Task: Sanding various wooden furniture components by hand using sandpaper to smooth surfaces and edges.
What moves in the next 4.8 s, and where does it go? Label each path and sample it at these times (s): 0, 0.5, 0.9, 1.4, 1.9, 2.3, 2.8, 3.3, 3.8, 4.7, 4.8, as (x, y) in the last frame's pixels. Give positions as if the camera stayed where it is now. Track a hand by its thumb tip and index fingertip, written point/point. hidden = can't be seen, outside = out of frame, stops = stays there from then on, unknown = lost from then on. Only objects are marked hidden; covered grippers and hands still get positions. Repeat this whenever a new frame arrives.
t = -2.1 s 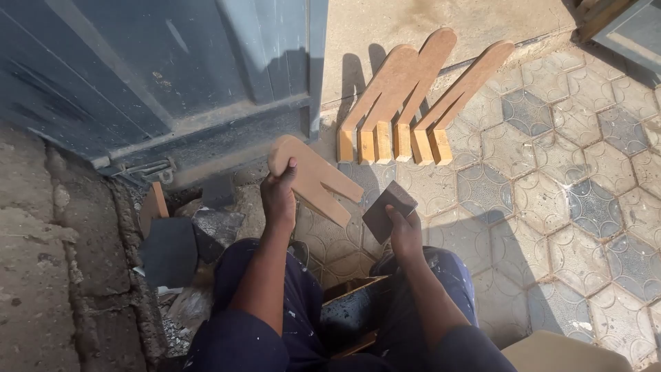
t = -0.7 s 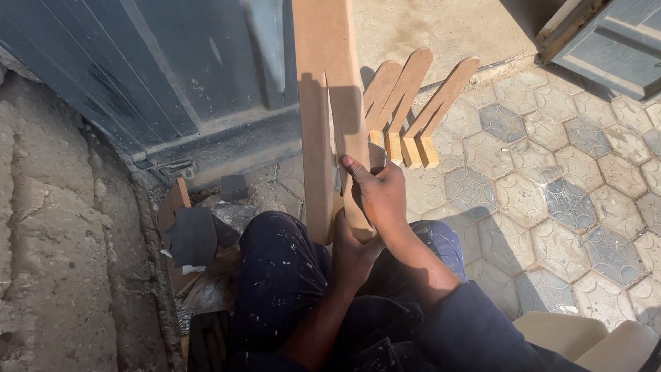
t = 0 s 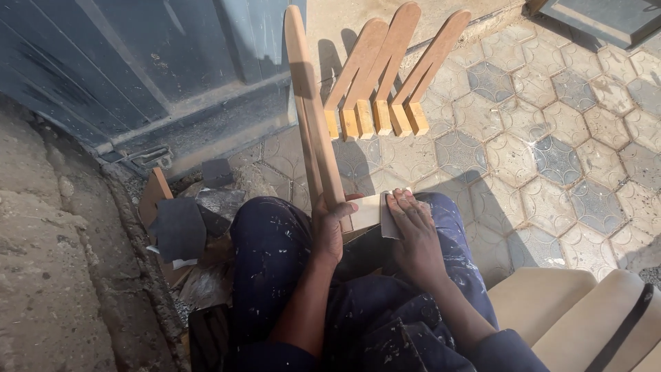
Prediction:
V-shaped wooden furniture piece with two blocks: (318, 145) (317, 151) (332, 156) (339, 162) (330, 170) (328, 171) (334, 173) (329, 166) (322, 162) (310, 163) (306, 162)
folded sandpaper piece: (398, 217) (370, 234) (426, 188) (404, 195) (390, 202) (390, 199) (392, 200) (421, 190) (414, 189) (397, 213) (406, 213)
left hand: (356, 206)/(344, 193) (341, 198)/(338, 196) (349, 199)/(349, 187) (356, 213)/(351, 206) (347, 199)/(338, 215) (347, 199)/(341, 208) (348, 200)/(341, 212) (346, 198)/(343, 201) (343, 190)/(342, 196) (326, 187)/(329, 195) (326, 187)/(329, 194)
right hand: (400, 231)/(385, 194) (379, 246)/(342, 220) (430, 196)/(425, 195) (412, 195)/(412, 196) (398, 201)/(397, 202) (397, 199)/(398, 198) (399, 201)/(398, 200) (427, 188)/(423, 186) (420, 189)/(414, 201) (385, 249)/(364, 211) (397, 234)/(379, 206)

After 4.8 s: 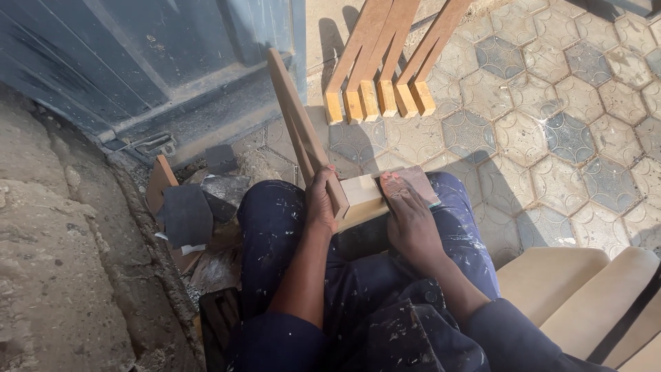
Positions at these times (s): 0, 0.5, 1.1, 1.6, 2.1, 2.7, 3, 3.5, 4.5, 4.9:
V-shaped wooden furniture piece with two blocks: (308, 143) (307, 134) (313, 120) (332, 112) (341, 116) (334, 116) (332, 114) (326, 115) (320, 114) (311, 126)
folded sandpaper piece: (409, 190) (371, 211) (415, 182) (421, 180) (415, 193) (424, 177) (426, 180) (424, 176) (413, 193) (394, 208)
left hand: (328, 168)/(331, 175) (330, 165)/(331, 171) (347, 169)/(344, 168) (360, 177)/(356, 172) (367, 180)/(360, 166) (364, 179)/(359, 164) (362, 175)/(368, 173) (362, 176)/(358, 168) (360, 175)/(354, 170) (350, 173)/(348, 171)
right hand: (400, 212)/(382, 184) (371, 232)/(342, 209) (437, 191)/(403, 166) (422, 207)/(388, 189) (440, 205)/(411, 176) (452, 184)/(417, 166) (437, 187)/(410, 168) (444, 182)/(414, 164) (405, 208)/(386, 188) (401, 231)/(374, 207)

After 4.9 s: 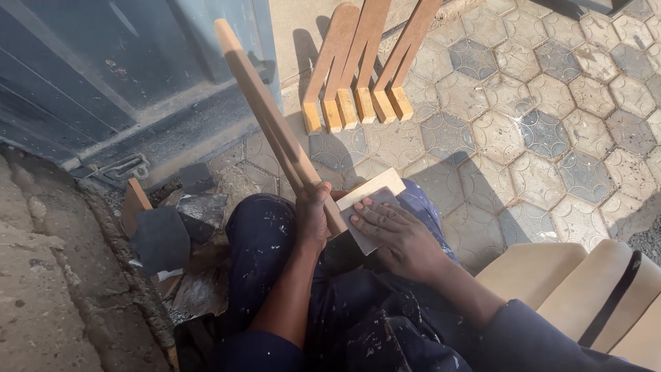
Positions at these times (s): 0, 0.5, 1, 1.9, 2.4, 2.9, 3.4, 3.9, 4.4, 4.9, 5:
V-shaped wooden furniture piece with two blocks: (284, 139) (280, 146) (279, 146) (282, 146) (279, 152) (274, 152) (272, 151) (274, 150) (278, 151) (280, 158) (283, 158)
folded sandpaper piece: (371, 219) (393, 186) (383, 186) (378, 199) (378, 194) (346, 217) (388, 179) (379, 184) (337, 229) (352, 215) (373, 202)
left hand: (326, 185)/(326, 182) (322, 184)/(321, 181) (323, 182)/(324, 181) (321, 182)/(320, 184) (317, 182)/(319, 186) (311, 180)/(327, 191) (307, 180)/(310, 183) (304, 179)/(309, 193) (309, 179)/(314, 196) (315, 173)/(318, 191) (315, 178)/(314, 192)
right hand: (380, 241)/(350, 219) (380, 209)/(379, 176) (375, 211)/(376, 176) (372, 218)/(365, 200) (363, 213)/(358, 192) (335, 247)/(324, 224) (376, 198)/(375, 177) (361, 213)/(366, 177) (318, 260)/(322, 226) (336, 246)/(344, 201) (355, 233)/(369, 188)

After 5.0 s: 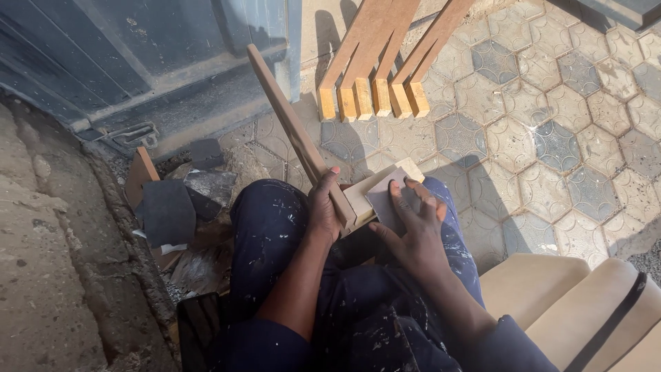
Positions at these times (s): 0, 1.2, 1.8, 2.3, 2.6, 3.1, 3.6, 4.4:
V-shaped wooden furniture piece with two blocks: (304, 145) (302, 139) (300, 149) (301, 148) (305, 144) (313, 131) (306, 138) (303, 125)
folded sandpaper piece: (393, 199) (348, 223) (407, 188) (424, 183) (364, 232) (412, 205) (371, 230) (332, 202)
left hand: (335, 168)/(331, 183) (326, 173)/(335, 181) (328, 164)/(326, 181) (332, 169)/(335, 181) (332, 172)/(343, 177) (346, 175)/(349, 178) (342, 175)/(337, 172) (311, 164)/(336, 176)
right hand: (371, 229)/(391, 184) (341, 261)/(343, 222) (385, 214)/(405, 175) (406, 202)/(429, 176) (355, 269)/(357, 231) (398, 229)/(418, 189) (358, 261)/(364, 209) (326, 228)/(330, 184)

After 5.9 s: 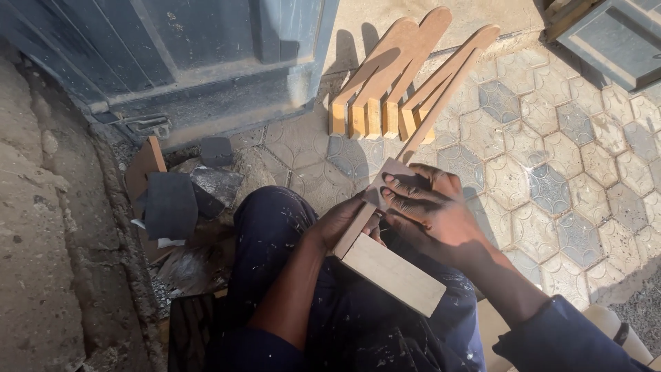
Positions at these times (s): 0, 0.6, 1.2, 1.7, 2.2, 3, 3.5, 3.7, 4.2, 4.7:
V-shaped wooden furniture piece with two blocks: (403, 160) (395, 167) (392, 170) (384, 173) (393, 174) (390, 164) (398, 168) stops
folded sandpaper piece: (390, 186) (389, 197) (384, 225) (393, 195) (357, 247) (409, 182) (368, 248) (423, 177) (400, 220) (429, 211)
right hand: (386, 218)/(381, 199) (398, 230)/(383, 197) (377, 256)/(357, 243) (389, 220)/(366, 212) (356, 294)/(338, 271) (400, 217)/(390, 199) (354, 291)/(343, 269) (403, 201)/(395, 177) (406, 241)/(368, 238) (450, 223)/(420, 205)

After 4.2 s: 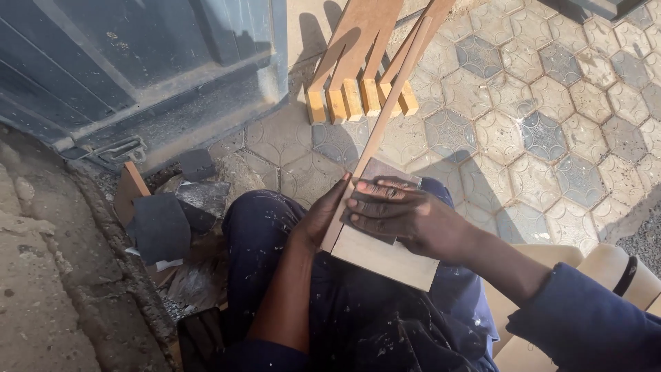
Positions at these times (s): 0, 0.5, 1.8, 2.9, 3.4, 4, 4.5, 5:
V-shaped wooden furniture piece with two blocks: (372, 147) (371, 145) (376, 141) (405, 190) (418, 191) (414, 180) (410, 180) (409, 186)
folded sandpaper piece: (379, 199) (408, 186) (358, 133) (412, 200) (418, 191) (428, 191) (414, 200) (399, 216)
left hand: (344, 176)/(363, 196) (343, 172)/(364, 203) (346, 175)/(375, 202) (393, 182)/(372, 192) (360, 181)/(358, 185) (337, 180)/(348, 185) (329, 183)/(355, 188) (334, 188)/(350, 191)
right hand: (389, 220)/(349, 223) (430, 195)/(398, 181) (346, 124)/(357, 82) (400, 213)/(398, 192) (413, 203)/(406, 188) (433, 205)/(422, 174) (426, 221)/(408, 184) (416, 226)/(387, 201)

